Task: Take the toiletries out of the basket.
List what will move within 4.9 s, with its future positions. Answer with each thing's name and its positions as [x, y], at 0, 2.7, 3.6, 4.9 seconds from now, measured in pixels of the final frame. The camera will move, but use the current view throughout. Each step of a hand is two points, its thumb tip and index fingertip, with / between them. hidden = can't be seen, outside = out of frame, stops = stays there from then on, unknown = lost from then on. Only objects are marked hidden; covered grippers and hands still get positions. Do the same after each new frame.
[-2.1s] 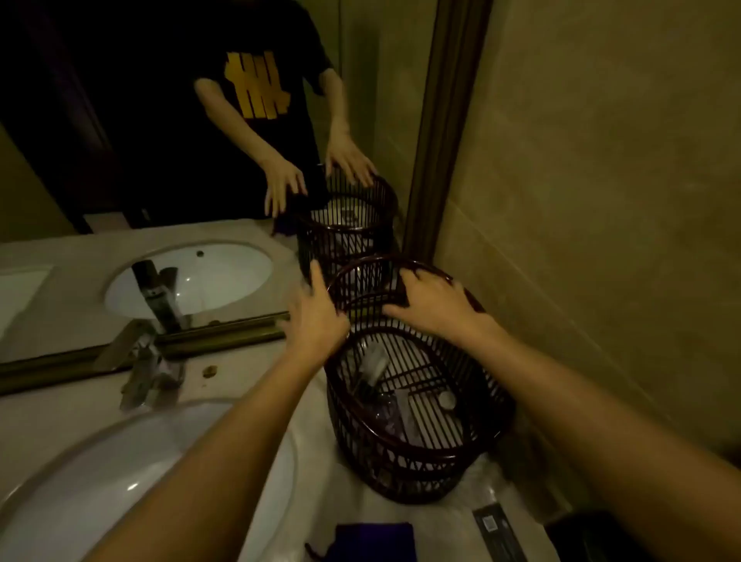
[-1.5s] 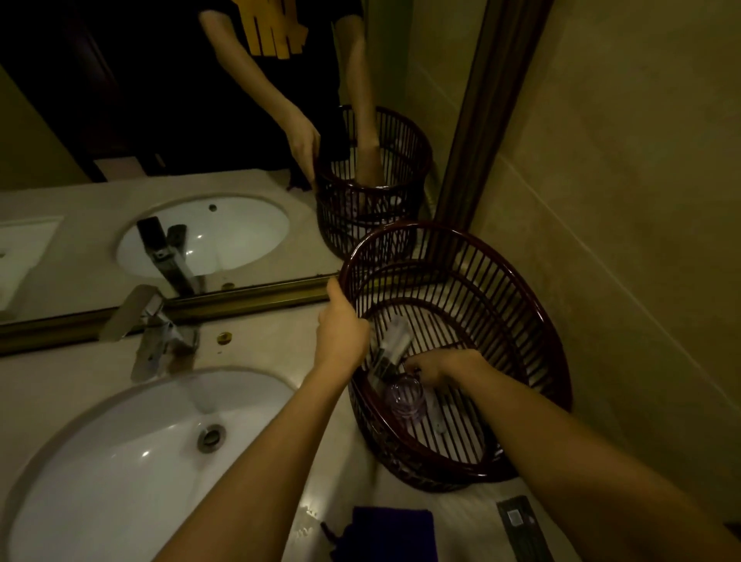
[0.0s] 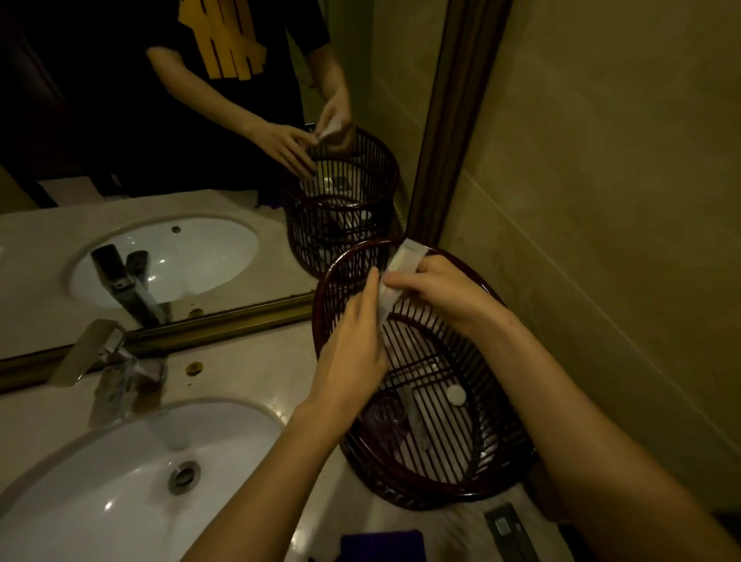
small round white soap: [456, 395] [456, 395] [456, 395] [418, 335]
small square toiletry packet: hidden [348, 319] [363, 312] [363, 312]
long wrapped comb packet: [398, 278] [336, 331] [347, 334] [347, 332]
long wrapped toothbrush packet: [413, 417] [388, 320] [337, 327] [340, 329]
left hand: [388, 329]/[371, 263] [354, 310]/[297, 271] [352, 311]/[343, 285] [352, 302]/[343, 282]
right hand: [385, 277]/[378, 285] [383, 324]/[387, 325] [401, 290]/[397, 294] [423, 326]/[421, 326]

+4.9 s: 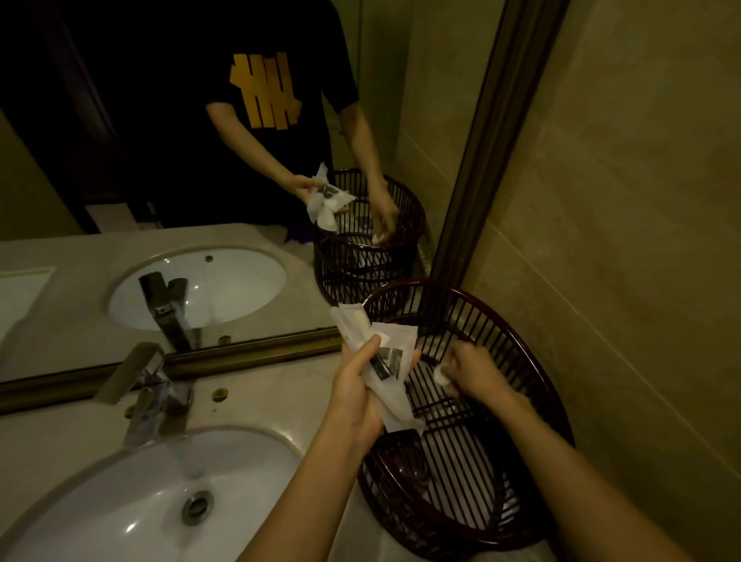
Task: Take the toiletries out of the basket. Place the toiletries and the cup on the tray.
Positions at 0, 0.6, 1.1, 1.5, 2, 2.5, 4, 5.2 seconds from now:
purple glass cup: [406, 466] [406, 466] [412, 441] [416, 422] [420, 399] [383, 374] outside outside
small round white soap: [442, 374] [378, 367] [376, 367] [376, 367] [375, 367] [262, 436] outside outside
small square toiletry packet: [395, 350] [387, 341] [395, 348] [392, 347] [388, 346] [285, 390] outside outside
long wrapped comb packet: [381, 369] [380, 374] [380, 371] [377, 370] [373, 370] [270, 423] outside outside
long wrapped toothbrush packet: [377, 365] [378, 373] [375, 366] [372, 367] [369, 367] [264, 423] outside outside
left hand: [387, 340]/[376, 319] [378, 332]/[403, 338] [382, 346]/[374, 327] unknown
right hand: [447, 366]/[446, 366] [378, 354]/[386, 349] [403, 455]/[405, 424] unknown

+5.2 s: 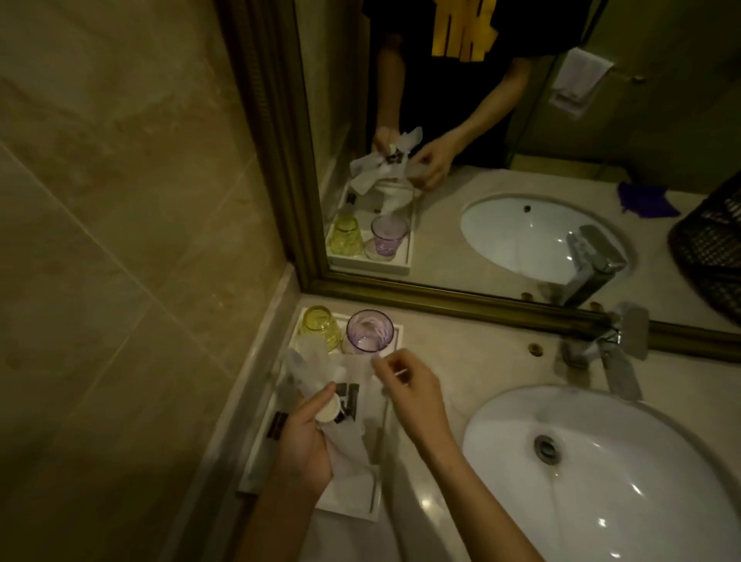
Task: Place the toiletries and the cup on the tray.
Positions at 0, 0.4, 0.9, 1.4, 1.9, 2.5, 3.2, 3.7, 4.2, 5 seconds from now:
small round white soap: [328, 408] [319, 426] [310, 428] [316, 446] [291, 456] [303, 459] [271, 460] [342, 454] hidden hidden
small square toiletry packet: [352, 388] [365, 379] [372, 397] [357, 411] stops
long wrapped comb packet: [336, 419] [322, 432] [305, 438] [308, 449] [278, 456] [292, 466] [312, 445] [308, 454] stops
long wrapped toothbrush packet: [332, 409] [333, 400] [316, 404] [324, 421] [339, 417] [322, 427] [301, 438] stops
left hand: [334, 387]/[349, 377] [325, 407]/[325, 382] [317, 411]/[306, 381] [328, 426]/[322, 394] [305, 431]/[294, 397] [307, 440]/[314, 407] [268, 443]/[273, 407] [349, 426]/[358, 393] [248, 442]/[277, 424] [313, 496]/[307, 453]
right hand: [374, 364]/[378, 377] [374, 386]/[383, 403] [386, 393]/[392, 409] [337, 430]/[353, 444] [343, 440]/[351, 457] [312, 442]/[316, 457] [336, 432]/[336, 453] [343, 456]/[349, 450] [351, 509]/[351, 489] [317, 435]/[302, 400]

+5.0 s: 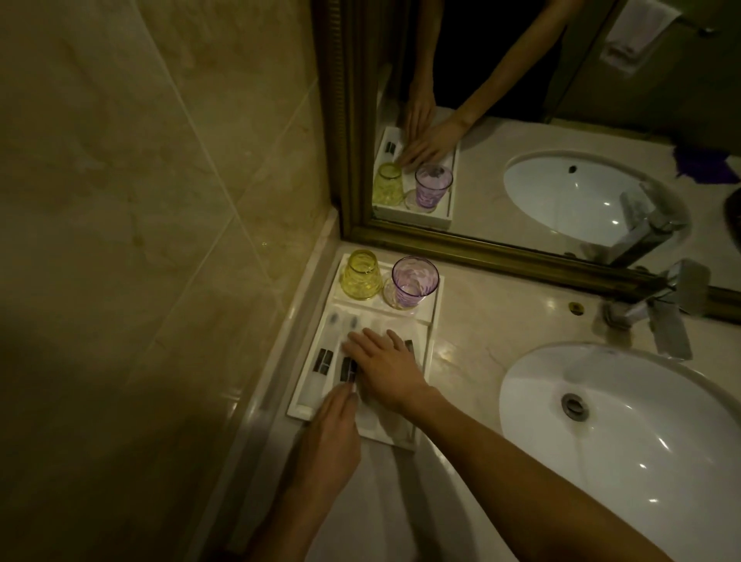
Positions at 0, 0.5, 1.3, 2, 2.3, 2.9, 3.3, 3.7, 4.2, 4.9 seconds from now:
left hand: [357, 424]/[351, 387] [359, 436]/[348, 407] [374, 446]/[363, 413] [391, 446]/[378, 404] [389, 448]/[379, 409] [354, 438]/[340, 417] [398, 432]/[393, 390] [396, 421]/[385, 381] [390, 429]/[377, 392] [382, 432]/[372, 394]
right hand: [360, 372]/[346, 340] [359, 354]/[357, 327] [408, 348]/[394, 324] [401, 369]/[381, 343] [399, 368]/[381, 346] [386, 361]/[368, 327] [414, 364]/[407, 338] [403, 370]/[409, 345] [409, 366]/[413, 341] [406, 341]/[404, 313]

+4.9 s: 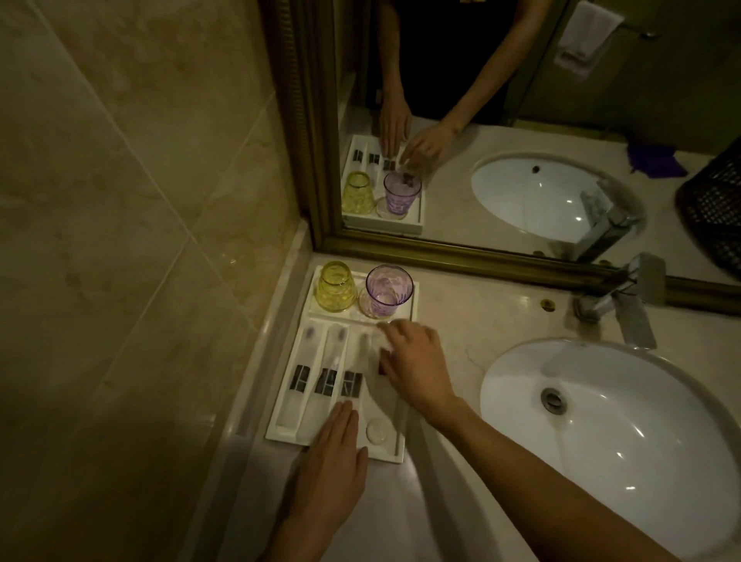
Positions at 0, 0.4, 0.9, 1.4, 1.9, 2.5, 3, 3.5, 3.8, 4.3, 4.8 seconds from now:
purple glass cup: [388, 291] [387, 291] [400, 279] [385, 282] [381, 293] stops
left hand: [365, 447]/[353, 408] [361, 438]/[353, 398] [361, 443]/[354, 407] [360, 440]/[353, 403] [360, 437]/[351, 399] [360, 438]/[352, 400] [358, 443]/[349, 403] [337, 453]/[324, 409] [335, 443]/[325, 402] [385, 485]/[385, 451] [392, 480]/[393, 438]
right hand: [383, 351]/[380, 323] [399, 284]/[410, 289] [403, 302]/[401, 280] [391, 266]/[401, 251] [376, 302]/[391, 270] [385, 305]/[389, 282] [362, 385]/[357, 359] [341, 372]/[331, 341] [358, 349]/[343, 320] [401, 369]/[386, 346] [397, 373]/[386, 349]

